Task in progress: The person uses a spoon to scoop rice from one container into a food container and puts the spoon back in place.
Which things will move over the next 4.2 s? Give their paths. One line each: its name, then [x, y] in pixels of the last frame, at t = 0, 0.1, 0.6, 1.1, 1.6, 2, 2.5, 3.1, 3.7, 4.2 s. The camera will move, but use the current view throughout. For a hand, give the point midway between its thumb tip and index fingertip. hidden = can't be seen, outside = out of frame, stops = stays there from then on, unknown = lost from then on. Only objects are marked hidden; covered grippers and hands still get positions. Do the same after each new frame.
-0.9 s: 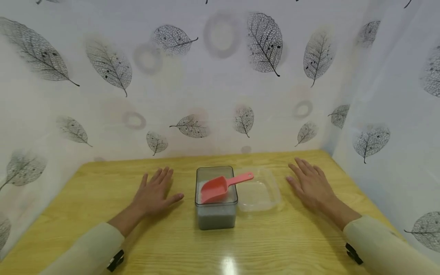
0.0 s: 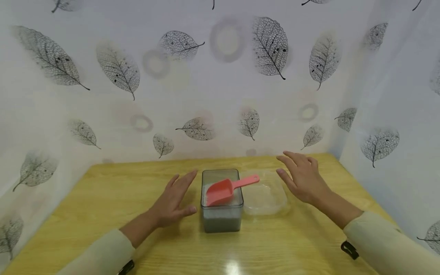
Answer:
pink plastic scoop: [225, 189] [225, 189] [225, 189] [224, 190] [224, 190] [224, 190] [228, 185] [234, 181] [231, 187] [230, 189]
left hand: [196, 188] [196, 189] [209, 202] [210, 204] stops
right hand: [278, 164] [273, 164] [252, 175] [240, 185] [241, 189] [241, 188] [244, 181] [246, 168] [240, 174] [242, 180]

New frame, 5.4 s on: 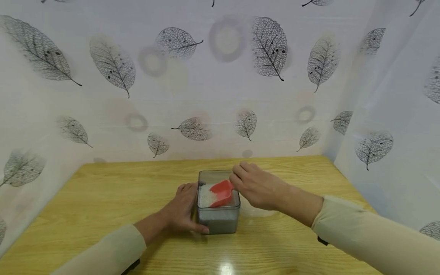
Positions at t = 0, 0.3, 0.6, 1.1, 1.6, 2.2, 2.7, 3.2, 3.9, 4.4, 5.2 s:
pink plastic scoop: [223, 192] [220, 193] [218, 194] [219, 194] [219, 191] [224, 187] [227, 182] [236, 176] [259, 172] [260, 183] [261, 189]
right hand: [235, 185] [231, 188] [228, 191] [228, 190] [231, 188] [237, 185] [242, 180] [251, 175] [274, 172] [273, 183] [273, 187]

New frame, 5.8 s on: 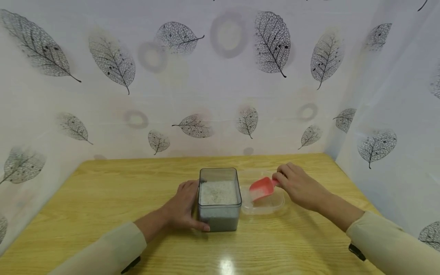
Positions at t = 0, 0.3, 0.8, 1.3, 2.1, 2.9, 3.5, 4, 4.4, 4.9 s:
pink plastic scoop: [265, 188] [268, 187] [270, 175] [261, 164] [238, 173] [231, 186] [229, 190] stops
right hand: [275, 184] [278, 182] [282, 171] [276, 161] [248, 164] [231, 171] [235, 178] [233, 180] stops

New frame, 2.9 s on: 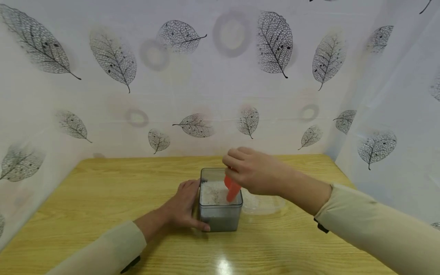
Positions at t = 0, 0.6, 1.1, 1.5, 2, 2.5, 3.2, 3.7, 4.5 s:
right hand: [233, 172] [237, 178] [235, 180] [233, 183] [233, 182] [236, 182] [239, 184] [245, 188] [249, 189]

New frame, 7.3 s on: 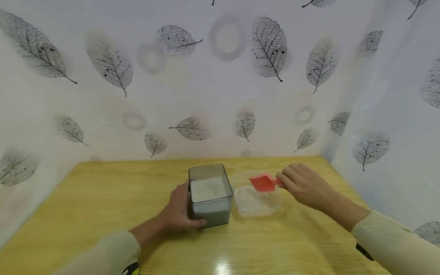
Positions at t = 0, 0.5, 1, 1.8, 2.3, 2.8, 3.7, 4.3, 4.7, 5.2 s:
pink plastic scoop: [266, 183] [268, 187] [274, 180] [238, 176] [230, 182] [223, 187] [220, 189] [220, 187] stops
gray translucent rice container: [210, 198] [208, 197] [201, 198] [221, 202] stops
left hand: [203, 201] [200, 200] [194, 201] [211, 202] stops
right hand: [278, 181] [282, 185] [295, 180] [257, 168] [243, 172] [235, 175] [232, 183] [233, 182] [234, 182] [238, 184]

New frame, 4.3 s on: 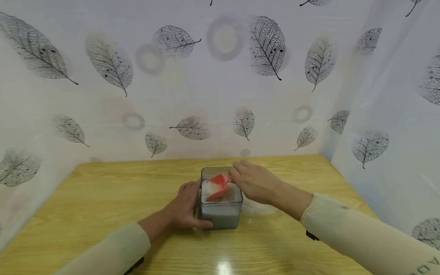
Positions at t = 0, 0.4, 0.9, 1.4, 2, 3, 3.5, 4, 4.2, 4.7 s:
pink plastic scoop: [219, 186] [219, 184] [221, 184] [226, 181] [234, 170] [271, 172] [272, 185] [274, 183] [272, 172] [257, 163]
right hand: [232, 181] [234, 180] [238, 183] [243, 181] [252, 170] [287, 174] [286, 184] [288, 179] [288, 172] [275, 161]

